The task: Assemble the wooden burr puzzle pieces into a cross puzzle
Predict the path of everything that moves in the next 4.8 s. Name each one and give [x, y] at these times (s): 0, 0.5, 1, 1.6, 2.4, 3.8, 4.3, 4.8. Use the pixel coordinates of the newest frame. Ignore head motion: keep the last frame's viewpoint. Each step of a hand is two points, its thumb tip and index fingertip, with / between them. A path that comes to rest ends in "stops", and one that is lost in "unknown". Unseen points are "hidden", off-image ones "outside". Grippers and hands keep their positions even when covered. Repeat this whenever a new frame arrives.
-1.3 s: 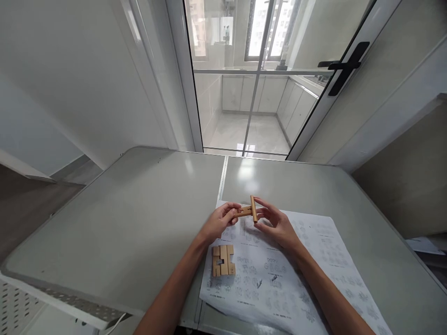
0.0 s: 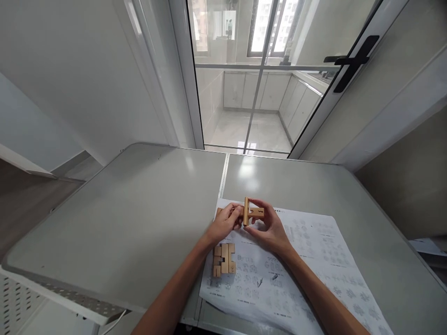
flat brown wooden puzzle piece: [246, 211] [244, 213] [244, 213] [220, 195] [210, 194] [224, 217] [221, 217] [217, 216]
flat brown wooden puzzle piece: [254, 213] [253, 215] [253, 214] [227, 191] [218, 191] [216, 209] [216, 209] [216, 200]
flat brown notched wooden puzzle piece: [219, 212] [219, 212] [219, 212] [219, 212] [215, 218] [218, 199] [217, 196] [208, 203]
left hand: [244, 206]/[246, 212] [244, 207]/[245, 213] [245, 208]/[243, 213] [218, 192]/[218, 197] [210, 193]/[212, 199] [220, 198]/[224, 203] [217, 196]/[221, 201] [210, 192]/[221, 196]
right hand: [246, 228]/[252, 202] [245, 229]/[250, 203] [245, 230]/[250, 204] [241, 230]/[241, 214] [221, 224]/[222, 216] [225, 192]/[225, 201] [226, 189]/[223, 198] [220, 197]/[223, 202]

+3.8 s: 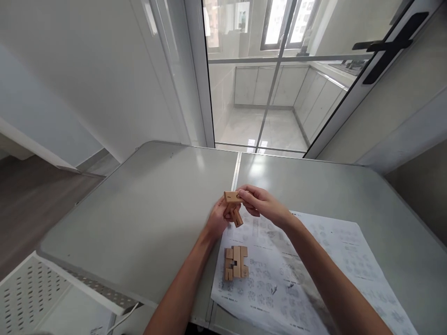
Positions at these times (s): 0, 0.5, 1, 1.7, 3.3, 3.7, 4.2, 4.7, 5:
flat brown wooden puzzle piece: [237, 218] [234, 218] [230, 216] [229, 218] [363, 243] [359, 253] stops
flat brown wooden puzzle piece: [228, 208] [228, 209] [228, 199] [229, 203] [362, 240] [358, 249] stops
flat brown notched wooden puzzle piece: [233, 199] [231, 197] [222, 203] [221, 206] [356, 247] [359, 254] stops
pair of light wooden notched blocks: [233, 262] [233, 262] [233, 262] [233, 262] [233, 262] [233, 262] [234, 262] [235, 255] [234, 253]
left hand: [233, 197]/[237, 202] [229, 196]/[234, 201] [223, 191]/[233, 195] [223, 193]/[233, 200] [214, 209]/[213, 212] [221, 223]/[220, 229] [248, 296]/[241, 259] [247, 285]/[241, 249] [246, 283]/[243, 247]
right hand: [239, 191]/[238, 201] [240, 188]/[236, 198] [233, 196]/[236, 202] [234, 201]/[239, 207] [368, 241]/[385, 246] [374, 255]/[398, 257] [321, 306]/[319, 280] [322, 300]/[314, 282] [323, 304]/[314, 286]

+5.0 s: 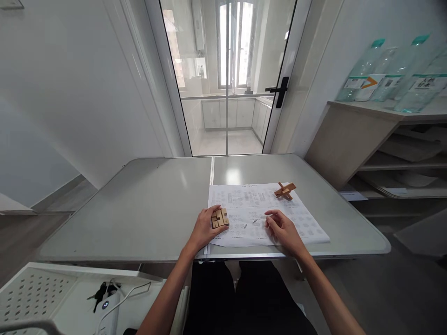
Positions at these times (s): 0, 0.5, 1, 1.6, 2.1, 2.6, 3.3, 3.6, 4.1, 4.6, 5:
pair of light wooden notched blocks: [217, 219] [216, 219] [216, 221] [214, 224] [213, 221] [215, 223] [217, 227] [215, 227] [215, 229] stops
light wooden notched block: [225, 217] [223, 218] [224, 219] [224, 217] [236, 202] [228, 213] [219, 224] [218, 225] [218, 227] stops
left hand: [226, 227]/[221, 207] [225, 228]/[218, 208] [223, 232]/[215, 212] [221, 234]/[211, 218] [218, 225]/[207, 208] [222, 231]/[212, 213] [225, 235]/[216, 217] [226, 238]/[217, 218] [227, 242]/[217, 219] [228, 245]/[219, 222] [228, 246]/[219, 224]
right hand: [266, 217]/[265, 216] [265, 218]/[263, 219] [259, 221]/[257, 223] [225, 224]/[224, 221] [241, 201]/[234, 205] [234, 209]/[233, 216] [225, 223]/[224, 223] [224, 225]/[221, 222] [222, 227]/[225, 228] stops

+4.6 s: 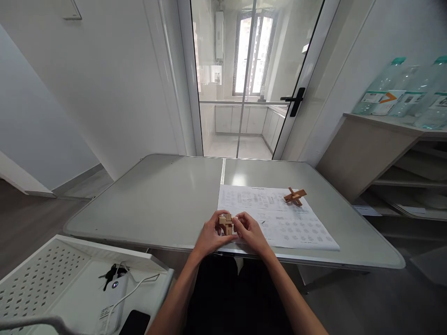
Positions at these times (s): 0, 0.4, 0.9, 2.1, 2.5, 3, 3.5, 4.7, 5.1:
pair of light wooden notched blocks: [226, 224] [226, 225] [226, 225] [218, 216] [221, 219] [219, 221] [219, 219] [216, 216] [216, 216]
light wooden notched block: [229, 222] [229, 222] [229, 222] [227, 221] [226, 216] [223, 220] [223, 218] stops
left hand: [237, 237]/[230, 216] [237, 238]/[230, 218] [236, 237]/[229, 219] [227, 220]/[219, 208] [230, 226]/[222, 210] [231, 227]/[223, 212] [231, 228]/[222, 211] [225, 222]/[217, 209] [225, 222]/[218, 209]
right hand: [234, 219]/[235, 223] [234, 219]/[235, 224] [233, 219]/[234, 224] [231, 218]/[233, 221] [231, 211]/[231, 216] [226, 213]/[229, 218] [224, 212]/[228, 218] [226, 221]/[230, 221] [225, 223]/[225, 217]

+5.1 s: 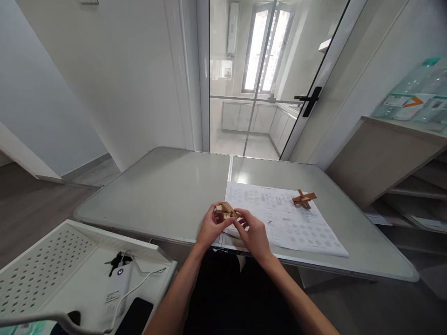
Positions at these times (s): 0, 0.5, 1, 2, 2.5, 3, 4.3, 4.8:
pair of light wooden notched blocks: [224, 211] [225, 212] [224, 211] [226, 211] [224, 210] [225, 213] [231, 220] [234, 222]
light wooden notched block: [231, 211] [230, 212] [231, 210] [235, 212] [233, 211] [234, 212] [237, 219] [236, 219]
left hand: [233, 218]/[225, 205] [235, 220]/[228, 205] [233, 218]/[226, 203] [235, 222]/[228, 204] [233, 221]/[228, 204] [235, 223]/[228, 204] [243, 235]/[236, 212] [241, 236]/[238, 212]
right hand: [233, 219]/[233, 213] [238, 220]/[232, 214] [233, 220]/[234, 217] [231, 222]/[236, 222] [230, 223]/[235, 220] [231, 222]/[236, 220] [243, 215]/[240, 216] [241, 219]/[245, 235]

